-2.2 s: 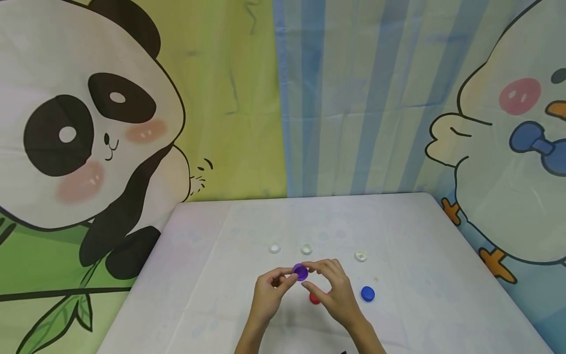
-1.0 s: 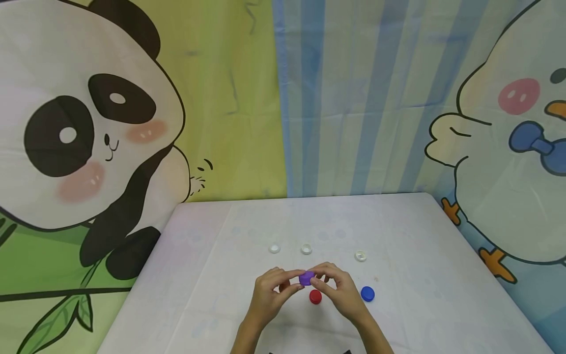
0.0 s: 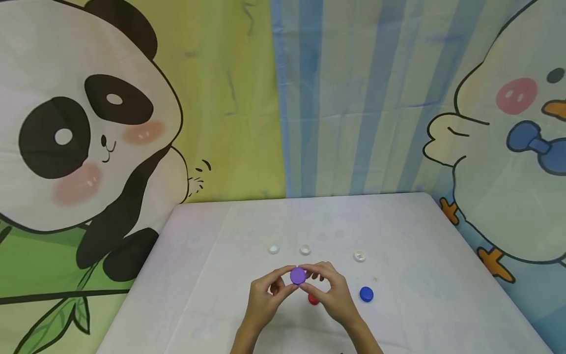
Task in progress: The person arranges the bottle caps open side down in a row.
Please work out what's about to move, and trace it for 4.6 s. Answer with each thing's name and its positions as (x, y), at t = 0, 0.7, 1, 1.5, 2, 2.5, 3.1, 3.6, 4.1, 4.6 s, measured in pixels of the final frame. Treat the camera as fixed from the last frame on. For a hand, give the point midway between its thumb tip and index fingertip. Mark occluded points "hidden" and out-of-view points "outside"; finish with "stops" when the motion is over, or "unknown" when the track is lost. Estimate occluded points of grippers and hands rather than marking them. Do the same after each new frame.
purple bottle cap: (298, 275) (262, 286) (262, 290) (267, 293) stops
left hand: (292, 280) (257, 289) (257, 293) (262, 297) (262, 298) (259, 300) (255, 258) (265, 246) (268, 250) (271, 250)
right hand: (299, 278) (262, 288) (262, 292) (267, 295) (269, 295) (275, 286) (283, 242) (276, 240) (276, 247) (276, 249)

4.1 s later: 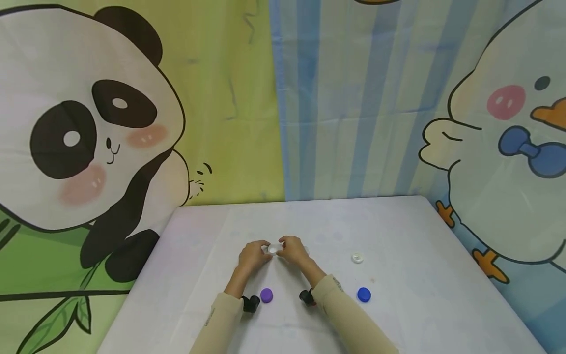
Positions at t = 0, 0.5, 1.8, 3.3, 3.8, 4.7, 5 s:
plain white bottle cap: (272, 250) (274, 249) (299, 249) (306, 269) (307, 270) (310, 265) (312, 271)
left hand: (268, 252) (270, 251) (295, 253) (300, 273) (301, 274) (305, 271) (307, 275)
right hand: (276, 248) (276, 250) (301, 251) (308, 273) (309, 273) (313, 274) (315, 275)

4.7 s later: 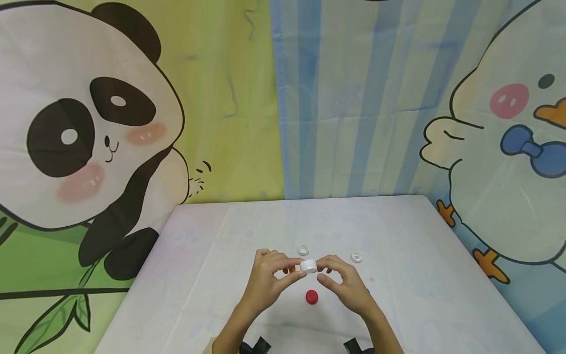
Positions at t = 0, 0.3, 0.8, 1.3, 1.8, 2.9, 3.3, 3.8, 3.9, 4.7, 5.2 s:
plain white bottle cap: (309, 265) (311, 272) (311, 275) (314, 272) (314, 268) (288, 251) (275, 239) (273, 245) (273, 247) stops
left hand: (303, 271) (306, 275) (307, 279) (308, 276) (307, 274) (287, 255) (274, 244) (272, 248) (272, 250) (273, 255) (274, 249)
right hand: (311, 274) (314, 275) (313, 275) (316, 273) (315, 273) (292, 254) (278, 244) (275, 248) (275, 250) (278, 254) (297, 239)

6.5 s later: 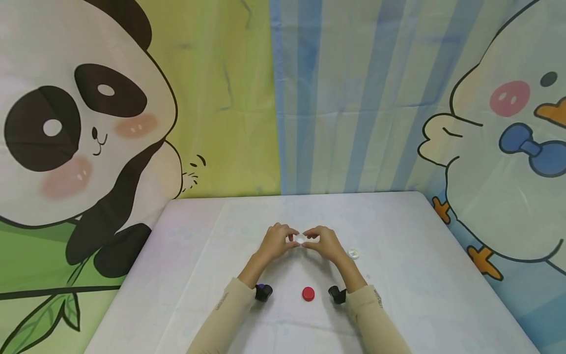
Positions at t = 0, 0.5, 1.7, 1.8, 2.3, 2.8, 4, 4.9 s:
white bottle cap with blue logo: (301, 238) (304, 239) (307, 269) (308, 268) (309, 269) (309, 269) (312, 275) (315, 269)
left hand: (297, 241) (301, 243) (301, 271) (300, 268) (303, 272) (303, 271) (306, 278) (307, 274)
right hand: (301, 241) (307, 243) (310, 274) (311, 273) (310, 274) (311, 274) stops

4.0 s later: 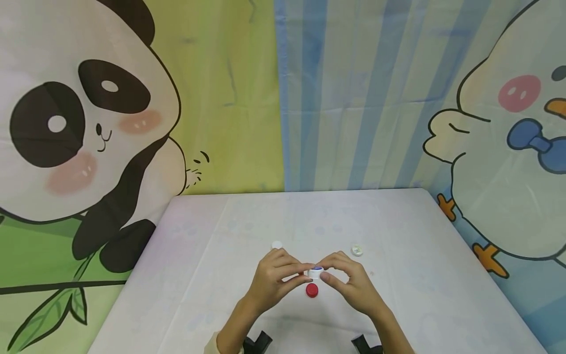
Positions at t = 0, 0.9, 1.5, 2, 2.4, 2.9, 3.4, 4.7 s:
white bottle cap with blue logo: (316, 272) (318, 267) (318, 261) (317, 239) (313, 245) (312, 250) stops
left hand: (310, 275) (311, 271) (312, 264) (312, 242) (308, 246) (308, 251) (313, 246) (350, 251)
right hand: (316, 274) (319, 271) (320, 263) (316, 242) (312, 246) (313, 251) (315, 253) (364, 251)

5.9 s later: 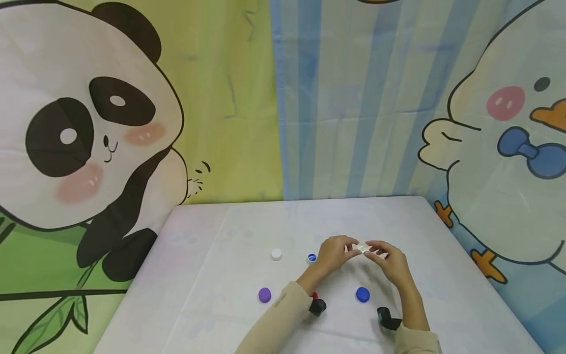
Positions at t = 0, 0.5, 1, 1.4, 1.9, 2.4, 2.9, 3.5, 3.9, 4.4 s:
white bottle cap with printed side: (363, 248) (365, 241) (354, 260) (348, 267) (346, 270) (346, 271) (341, 265) (343, 271) (345, 274) (347, 271)
left hand: (359, 249) (361, 244) (349, 263) (343, 271) (337, 269) (339, 274) (335, 269) (338, 273) (341, 275) (344, 275)
right hand: (366, 250) (369, 245) (358, 263) (353, 270) (349, 272) (348, 275) (347, 269) (345, 273) stops

